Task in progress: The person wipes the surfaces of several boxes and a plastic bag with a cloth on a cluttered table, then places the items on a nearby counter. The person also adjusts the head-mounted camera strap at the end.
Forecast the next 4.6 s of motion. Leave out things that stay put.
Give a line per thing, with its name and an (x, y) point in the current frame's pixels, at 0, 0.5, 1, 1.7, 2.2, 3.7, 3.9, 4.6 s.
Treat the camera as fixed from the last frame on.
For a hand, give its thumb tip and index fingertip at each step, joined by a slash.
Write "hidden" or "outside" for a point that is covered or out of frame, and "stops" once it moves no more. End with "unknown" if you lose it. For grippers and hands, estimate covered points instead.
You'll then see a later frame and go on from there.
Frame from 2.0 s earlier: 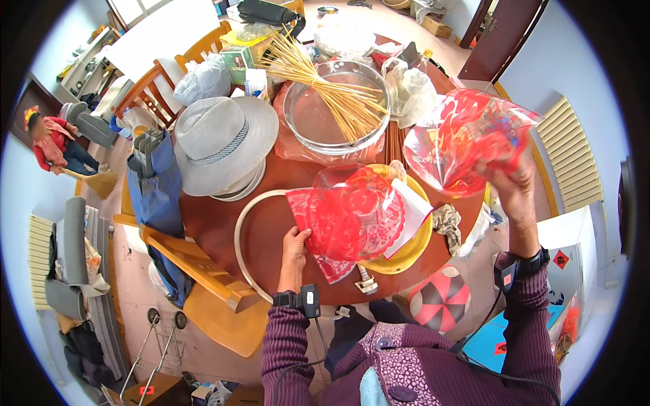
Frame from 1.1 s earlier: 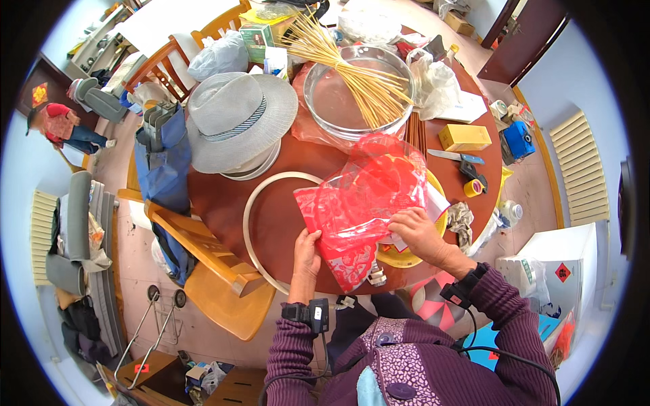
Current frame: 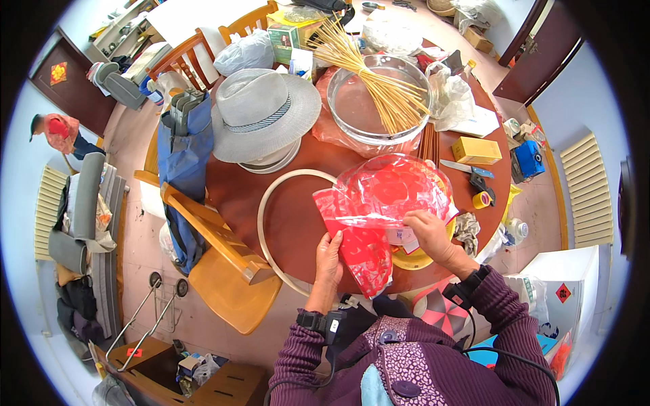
clear plastic bag with red paper cutting: (391, 193) (352, 209) (362, 214) (383, 230) (441, 236) (449, 230) (449, 230) (478, 248)
folded plastic bag with red paper cutting: (361, 254) (374, 260) (384, 266) (407, 283) hidden hidden hidden hidden
left hand: (340, 231)/(341, 227) (348, 227)/(346, 216) (349, 235)/(350, 219) (376, 242)/(371, 221) (436, 232)/(436, 211) (440, 225)/(435, 212) (441, 223)/(437, 212) (469, 242)/(467, 222)
right hand: (412, 228)/(407, 221) (413, 237)/(408, 228) (405, 232)/(402, 226) (442, 225)/(432, 205) (470, 235)/(451, 239) (470, 273)/(474, 255) (469, 277)/(470, 262) (502, 262)/(492, 242)

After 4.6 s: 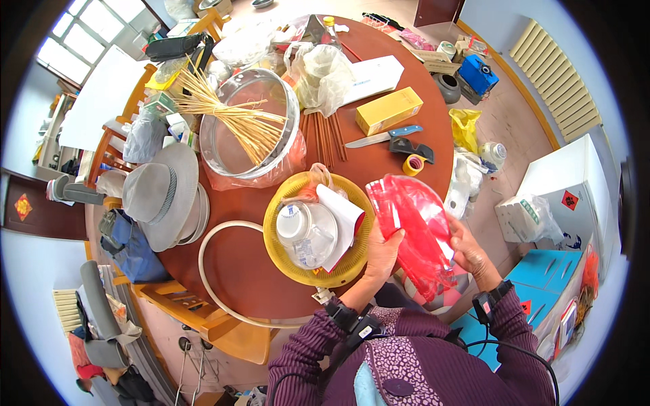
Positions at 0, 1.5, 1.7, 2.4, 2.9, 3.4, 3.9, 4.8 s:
clear plastic bag with red paper cutting: (414, 233) (370, 208) (353, 208) (357, 207) (360, 204) (363, 202) (348, 196) (377, 198)
left hand: (401, 230)/(391, 208) (285, 245)/(277, 228) (277, 247)/(261, 233) (292, 253)/(287, 242) (292, 260)/(285, 245) (290, 261)/(283, 246) (292, 260)/(285, 246) (272, 245)/(267, 234)
right hand: (448, 244)/(437, 214) (380, 219)/(381, 204) (366, 220)/(369, 205) (368, 224)/(375, 201) (362, 224)/(370, 195) (373, 219)/(379, 200) (355, 218)/(370, 193) (387, 210)/(400, 189)

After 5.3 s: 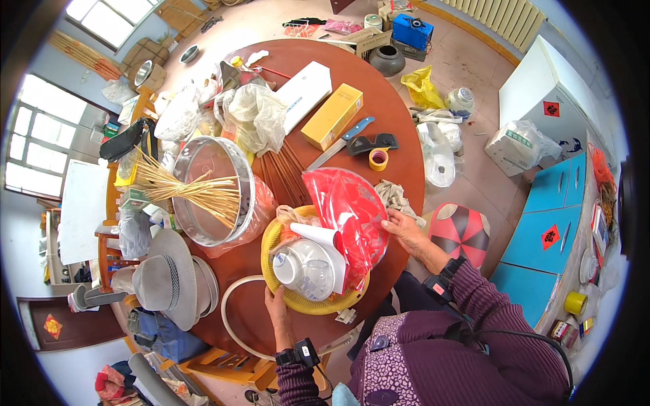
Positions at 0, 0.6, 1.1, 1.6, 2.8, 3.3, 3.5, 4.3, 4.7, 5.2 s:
grey-beige wiping cloth: (396, 200) (396, 200) (379, 201) (393, 198) (401, 140) (408, 199) (412, 160) (356, 97) (319, 124) (416, 112)
left hand: (281, 285)/(277, 277) (278, 286)/(278, 278) (273, 328)/(265, 321) (373, 306)/(376, 293) (341, 300)/(339, 288) (330, 317)/(327, 306) (328, 325)/(324, 313) (322, 192)/(307, 169) (308, 165)/(288, 141) (335, 140)/(317, 111)
right hand: (381, 222)/(380, 210) (362, 232)/(364, 213) (398, 212)/(386, 206) (414, 204)/(403, 200) (419, 156)/(409, 145) (428, 201)/(418, 198) (428, 168)/(420, 159) (369, 102)/(363, 91) (329, 139)/(322, 135) (423, 112)/(419, 105)

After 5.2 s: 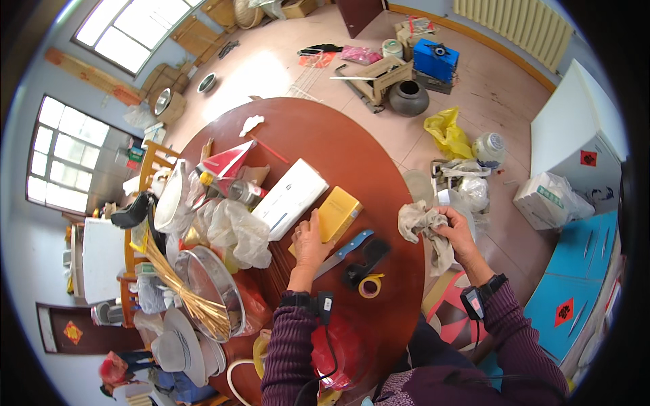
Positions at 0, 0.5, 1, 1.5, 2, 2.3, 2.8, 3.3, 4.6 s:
grey-beige wiping cloth: (422, 228) (433, 240) (296, 288) (287, 395) (253, 374) (289, 400) (278, 355) (366, 346) (325, 389)
long yellow carton: (333, 215) (321, 251) (318, 344) (275, 363) (303, 393) (262, 376) (323, 388) (307, 388) (260, 375)
left hand: (332, 243)/(312, 210) (310, 259)/(303, 230) (312, 348)/(297, 315) (274, 374)/(279, 354) (276, 385)/(290, 368) (264, 382)/(269, 359) (321, 388)/(301, 362) (300, 390)/(294, 364) (269, 382)/(250, 359)
right hand: (432, 226)/(429, 214) (448, 237)/(445, 217) (320, 298)/(301, 287) (317, 402)/outside (298, 380)/(273, 385) (328, 404)/outside (300, 347)/(277, 345) (357, 339)/(349, 324) (364, 394)/(343, 397)

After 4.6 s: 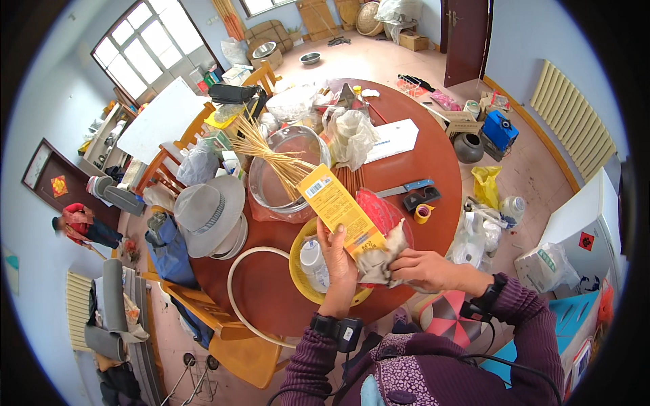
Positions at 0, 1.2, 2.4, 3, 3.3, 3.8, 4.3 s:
grey-beige wiping cloth: (380, 260) (420, 235) (428, 250) (419, 215) (413, 221) (420, 204) (412, 238)
long yellow carton: (341, 213) (393, 207) (375, 238) (392, 260) (387, 255) (397, 260) (388, 257)
left hand: (342, 227)/(322, 212) (354, 249)/(347, 234) (369, 273)/(358, 244) (383, 295)/(377, 263) (385, 288)/(370, 256) (388, 293)/(370, 255) (384, 285)/(364, 249)
right hand: (410, 278)/(396, 270) (403, 240)/(409, 197) (423, 251)/(422, 224) (414, 199)/(412, 190) (409, 221)/(403, 204) (418, 198)/(413, 186) (399, 227)/(388, 220)

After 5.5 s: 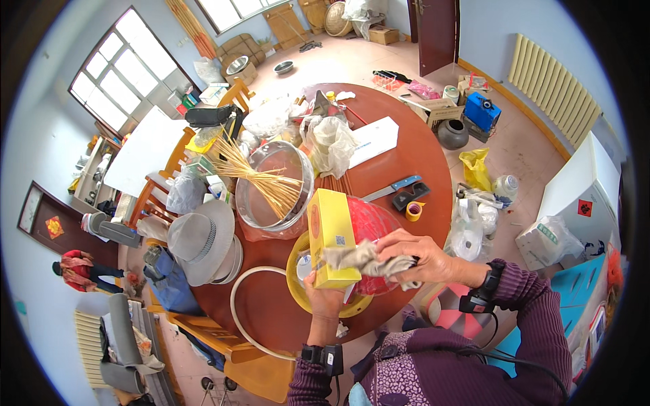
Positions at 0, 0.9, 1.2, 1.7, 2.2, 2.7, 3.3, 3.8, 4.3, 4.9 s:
grey-beige wiping cloth: (366, 260) (394, 227) (408, 244) (419, 255) (411, 262) (330, 256) (362, 205) (392, 268) (330, 306) (330, 307)
long yellow carton: (333, 235) (352, 237) (373, 220) (395, 220) (386, 224) (398, 223) (395, 245) (404, 222) (445, 194) (431, 157)
left hand: (314, 270)/(328, 249) (348, 278)/(337, 250) (380, 267)/(359, 235) (348, 259)/(337, 237) (361, 258)/(362, 254) (305, 265)/(308, 260) (380, 224)/(378, 199) (385, 281)/(392, 265) (307, 300)/(310, 288) (304, 306)/(307, 296)
right hand: (394, 280)/(379, 264) (394, 210)/(387, 206) (396, 236)/(382, 217) (414, 233)/(393, 217) (403, 232)/(387, 226) (414, 219)/(397, 218) (403, 232)/(388, 237) (414, 216)/(401, 221) (453, 188)/(444, 189) (435, 159)/(436, 148)

